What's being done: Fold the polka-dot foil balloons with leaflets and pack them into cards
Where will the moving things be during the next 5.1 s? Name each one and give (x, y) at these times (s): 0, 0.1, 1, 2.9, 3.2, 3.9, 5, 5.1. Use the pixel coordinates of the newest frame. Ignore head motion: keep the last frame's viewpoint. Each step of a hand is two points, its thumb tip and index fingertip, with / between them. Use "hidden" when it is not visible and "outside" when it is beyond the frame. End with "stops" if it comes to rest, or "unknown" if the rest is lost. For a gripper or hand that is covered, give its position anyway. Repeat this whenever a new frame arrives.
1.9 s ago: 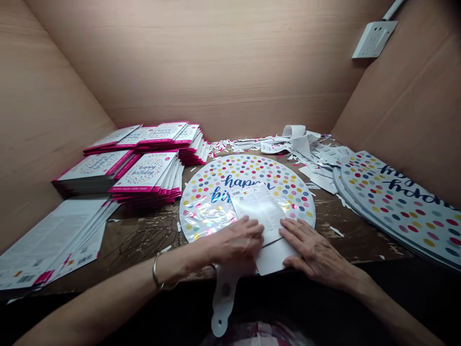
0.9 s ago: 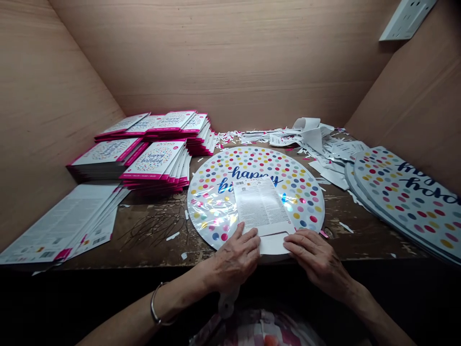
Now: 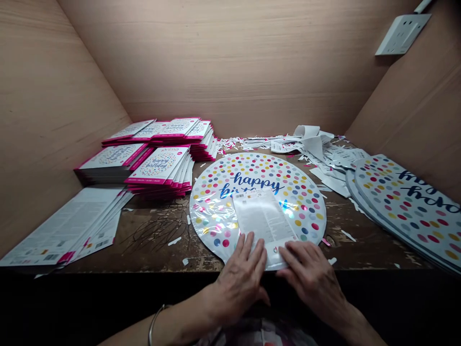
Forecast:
pink-edged birthday card sleeve: (264, 227) (263, 236) (260, 271) (153, 167) (149, 163) stops
polka-dot foil birthday balloon: (257, 195) (257, 195) (257, 195) (257, 195) (257, 195) (251, 204) (247, 203) (248, 201)
left hand: (268, 283)/(267, 252) (262, 294)/(272, 270) (281, 190)/(282, 197) (138, 190)/(151, 177) (145, 180)/(153, 167) (248, 220)/(253, 212) (215, 221)/(223, 222) (210, 223)/(219, 223)
right hand: (283, 262)/(278, 250) (288, 279)/(277, 265) (297, 201)/(288, 204) unknown

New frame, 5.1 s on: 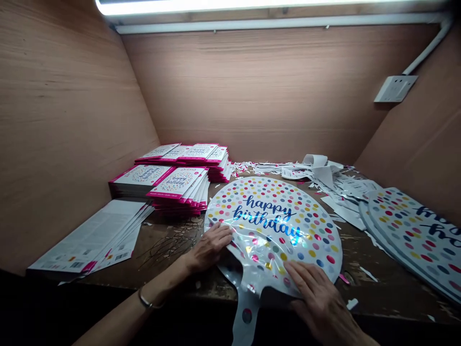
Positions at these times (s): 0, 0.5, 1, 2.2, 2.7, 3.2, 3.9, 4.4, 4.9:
polka-dot foil birthday balloon: (269, 225) (268, 220) (273, 210) hidden (308, 228) (300, 244) (282, 228) (289, 221) (293, 249)
left hand: (227, 243)/(236, 244) (229, 207)/(227, 215) unknown
right hand: (296, 295)/(285, 267) (309, 274)/(302, 255) (306, 205)/(309, 215) unknown

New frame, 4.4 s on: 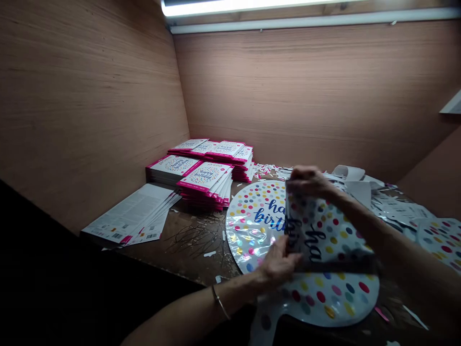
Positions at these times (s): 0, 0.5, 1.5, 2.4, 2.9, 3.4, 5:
polka-dot foil birthday balloon: (326, 234) (328, 263) (326, 290) (306, 249) (314, 236) (313, 240) (311, 254)
left hand: (305, 254)/(304, 243) (292, 242)/(289, 242) (304, 333)/(318, 282) (288, 228)/(282, 223) (304, 220)/(298, 226) (299, 215)/(293, 214) (107, 252)/(110, 246)
right hand: (291, 185)/(293, 187) outside/(318, 320) (312, 227)/(305, 216) (305, 274)/(288, 258) (328, 243)/(322, 243) (341, 243)/(339, 229) (322, 256)/(322, 247)

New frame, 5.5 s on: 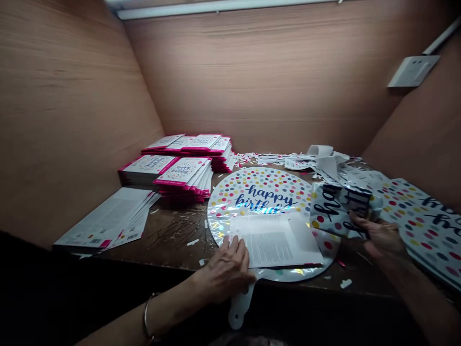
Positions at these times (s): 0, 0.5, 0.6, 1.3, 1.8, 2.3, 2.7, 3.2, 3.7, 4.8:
polka-dot foil birthday balloon: (305, 226) (327, 225) (333, 225) (314, 228) (306, 222) (311, 234) (295, 238) (292, 237) (294, 228) hidden
pink-edged birthday card sleeve: (272, 241) (264, 226) (262, 226) (259, 227) (259, 227) (260, 224) (254, 226) (254, 226) (254, 224) (249, 220)
left hand: (255, 268)/(251, 251) (316, 270)/(304, 250) (317, 268)/(300, 251) (321, 275)/(308, 255) (317, 269)/(306, 259) (303, 257)/(303, 257) (246, 231)/(249, 213) (247, 234)/(250, 215) (247, 233)/(250, 215) (241, 221)/(242, 208)

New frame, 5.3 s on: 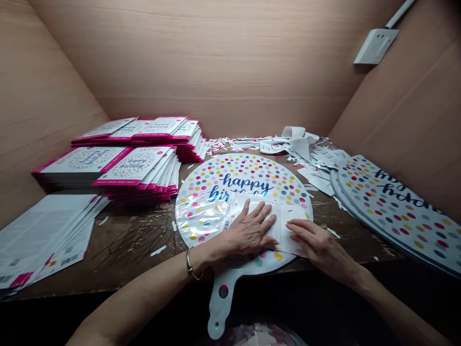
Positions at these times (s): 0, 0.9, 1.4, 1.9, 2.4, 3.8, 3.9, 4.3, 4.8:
pink-edged birthday card sleeve: (268, 224) (266, 224) (271, 226) (271, 242) (257, 231) (258, 216) (260, 225) (257, 245) (254, 318)
left hand: (276, 241)/(275, 215) (278, 242)/(281, 222) (279, 245)/(282, 224) (267, 235)/(267, 240) (267, 289)/(263, 272) (251, 240)/(248, 239) (258, 266)/(260, 253) (257, 301)/(265, 289) (273, 225)/(284, 237)
right hand: (294, 234)/(284, 227) (297, 238)/(292, 241) (305, 213)/(304, 222) (361, 313)/(350, 299) (294, 266)/(279, 258) (275, 235)/(276, 232) (277, 252)/(267, 247) (293, 294)/(271, 280) unknown

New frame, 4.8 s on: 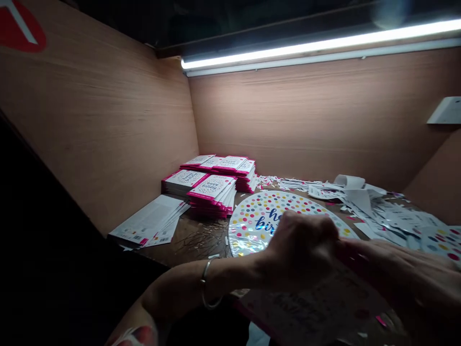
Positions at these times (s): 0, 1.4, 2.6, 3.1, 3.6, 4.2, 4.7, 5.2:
pink-edged birthday card sleeve: (310, 303) (275, 305) (278, 245) (225, 206) (187, 178) stops
polka-dot foil birthday balloon: (282, 226) (282, 226) (282, 226) (282, 226) (282, 226) (295, 240) stops
left hand: (327, 244)/(336, 256) (292, 246)/(291, 247) (258, 251)/(257, 254) unknown

